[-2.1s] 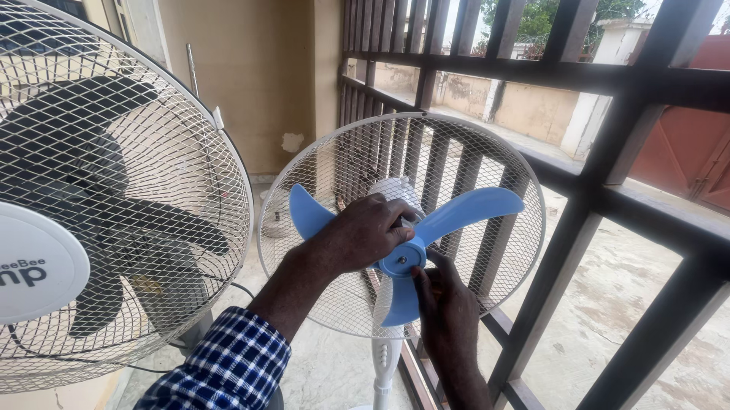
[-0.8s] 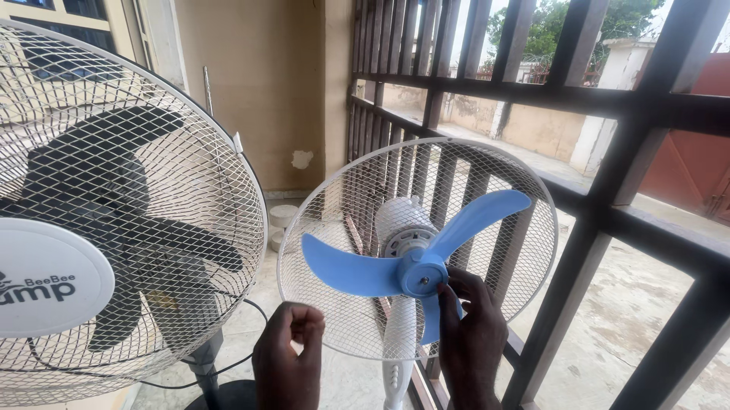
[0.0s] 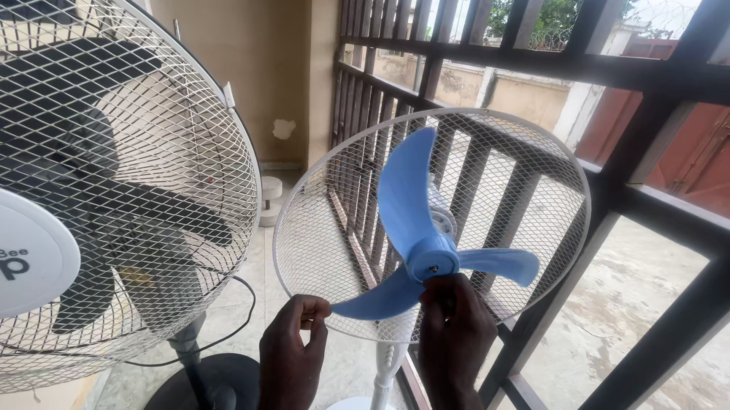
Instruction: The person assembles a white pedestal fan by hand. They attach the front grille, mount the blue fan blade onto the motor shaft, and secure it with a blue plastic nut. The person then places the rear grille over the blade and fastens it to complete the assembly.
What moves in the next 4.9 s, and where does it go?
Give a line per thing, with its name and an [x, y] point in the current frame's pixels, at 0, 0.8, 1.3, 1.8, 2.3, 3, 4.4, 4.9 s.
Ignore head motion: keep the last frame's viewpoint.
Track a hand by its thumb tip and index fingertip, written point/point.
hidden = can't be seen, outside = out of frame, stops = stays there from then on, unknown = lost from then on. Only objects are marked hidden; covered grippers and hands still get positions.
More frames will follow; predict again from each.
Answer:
blue three-blade fan propeller: [432, 262] [432, 260] [436, 257] [454, 241] [436, 236] [430, 243] [428, 250] [431, 301]
left hand: [323, 318]/[324, 310] [363, 322]/[366, 307] [421, 301]/[425, 278] [443, 239]/[450, 208] [435, 228]/[440, 209] [430, 239]/[425, 217] [431, 250]/[427, 220] [355, 395]/[353, 369]
right hand: [432, 290]/[434, 284] [435, 278]/[447, 270] [448, 277]/[459, 272] [439, 268]/[452, 256] [423, 258]/[437, 263] [412, 255]/[418, 267] [407, 276]/[425, 269] [360, 390]/[373, 392]

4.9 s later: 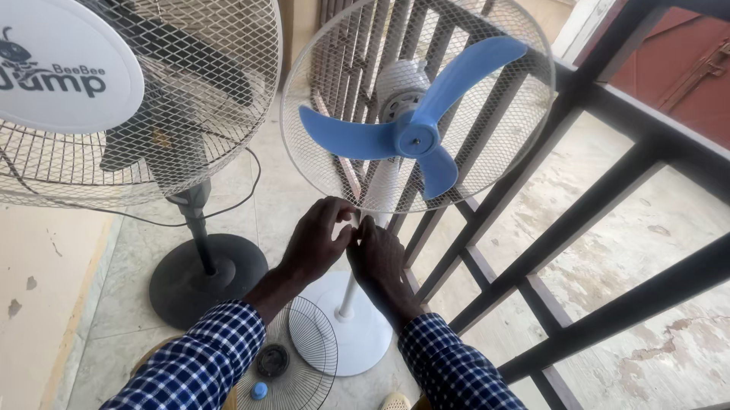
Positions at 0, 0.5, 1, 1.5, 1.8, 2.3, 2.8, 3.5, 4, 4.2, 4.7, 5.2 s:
blue plastic nut: [259, 391] [259, 391] [259, 391] [259, 391] [259, 392] [260, 385] [281, 331] [348, 273] [416, 180] [439, 135] [475, 103] [473, 108]
left hand: [350, 229]/[349, 210] [284, 304]/[272, 287] [266, 338]/[256, 323] [253, 380]/[246, 375] [257, 403]/[246, 399] [264, 401]/[248, 395] [282, 327]/[282, 340] [337, 260]/[331, 261] [390, 186]/[380, 174] [406, 152]/[398, 139] [412, 144]/[406, 126] [395, 178]/[386, 171]
right hand: [351, 232]/[361, 235] [321, 282]/[327, 285] [292, 312]/[297, 312] [293, 354]/[297, 357] [287, 361]/[294, 363] [285, 361]/[292, 363] [293, 323]/[295, 313] [331, 270]/[330, 261] [382, 192]/[386, 170] [398, 160]/[399, 137] [439, 143]/[449, 111] [429, 151]/[447, 117]

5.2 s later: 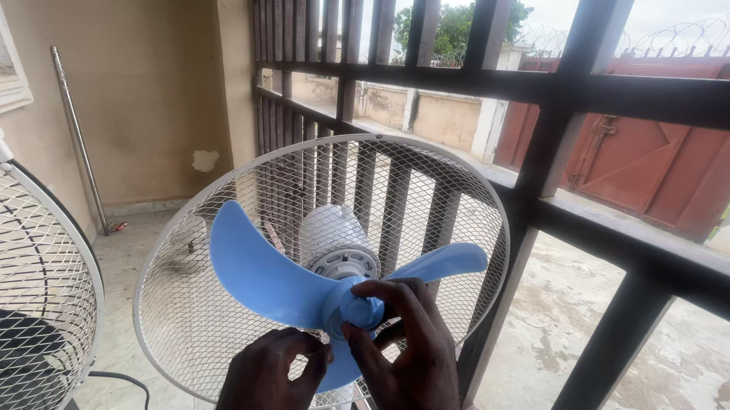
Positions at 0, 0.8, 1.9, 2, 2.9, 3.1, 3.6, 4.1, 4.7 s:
blue plastic nut: [362, 310] [381, 296] [354, 322] [354, 321] [357, 321] [356, 319] [354, 317] [355, 315] [347, 316]
left hand: [329, 352]/[318, 341] [337, 333]/[338, 304] [330, 324]/[330, 318] [332, 324]/[329, 317] [336, 326]/[332, 308] [336, 326]/[331, 305] [330, 322]/[331, 306] [332, 318]/[330, 308] [330, 314]/[326, 315]
right hand: [350, 329]/[361, 283] [373, 315]/[394, 285] [341, 332]/[372, 313] [342, 328]/[372, 314] [354, 323]/[375, 328] [350, 325]/[374, 327] [347, 328]/[369, 341] [352, 326]/[375, 352] [350, 317]/[372, 327]

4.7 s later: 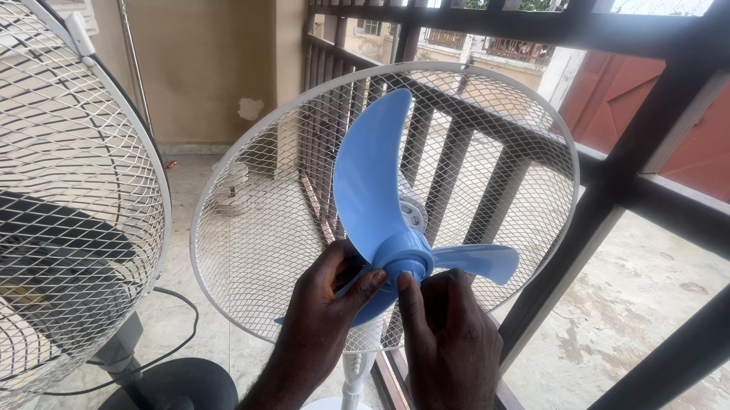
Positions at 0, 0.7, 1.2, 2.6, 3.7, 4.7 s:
blue three-blade fan propeller: [403, 259] [399, 260] [431, 303] stops
blue plastic nut: [404, 273] hidden hidden outside hidden outside
left hand: [383, 270]/[375, 270] [381, 272]/[372, 274] [342, 282]/[329, 262] outside outside outside
right hand: [403, 276]/[424, 289] [397, 283]/[421, 292] [385, 286]/[387, 312] outside outside outside

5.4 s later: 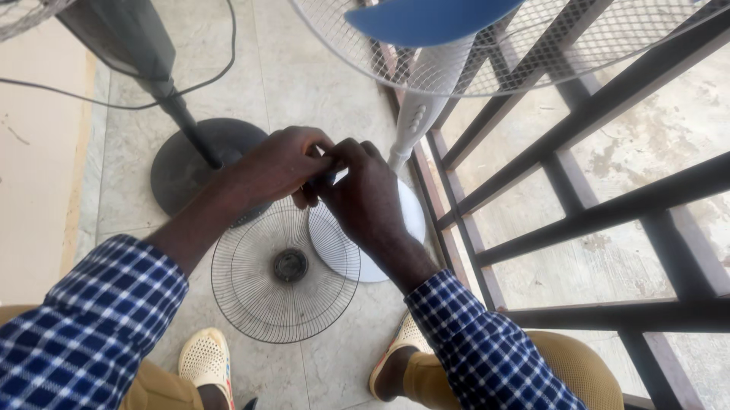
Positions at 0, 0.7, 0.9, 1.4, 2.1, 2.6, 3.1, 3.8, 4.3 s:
blue three-blade fan propeller: [439, 16] [439, 16] [439, 16] [439, 16] [439, 16] outside outside outside outside
blue plastic nut: [328, 173] [420, 66] outside hidden hidden hidden hidden hidden outside
left hand: [339, 155]/[334, 158] [375, 68]/[378, 99] [403, 21]/[411, 42] outside outside outside outside outside outside
right hand: [314, 179]/[327, 158] [365, 92]/[391, 98] [390, 41]/[420, 45] outside outside outside outside outside outside

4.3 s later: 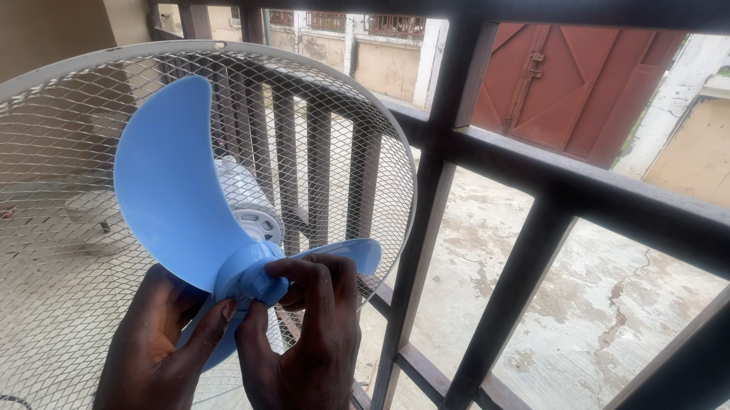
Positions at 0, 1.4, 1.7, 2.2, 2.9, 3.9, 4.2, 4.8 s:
blue three-blade fan propeller: [250, 279] [241, 275] [243, 279] [237, 276] [226, 284] stops
blue plastic nut: [265, 285] [248, 292] [249, 297] [242, 293] [235, 300] stops
left hand: [223, 299]/[208, 260] [214, 310]/[195, 254] [213, 310]/[201, 256] [206, 294]/[191, 249] [202, 294]/[204, 259] [205, 283]/[205, 254] [205, 295]/[196, 269] [201, 285]/[195, 254]
right hand: [254, 301]/[278, 265] [235, 299]/[272, 277] [255, 289]/[283, 291] [274, 280]/[280, 293] [257, 294]/[265, 302] [233, 337]/[213, 302] [213, 326]/[254, 285] [218, 334]/[240, 287]

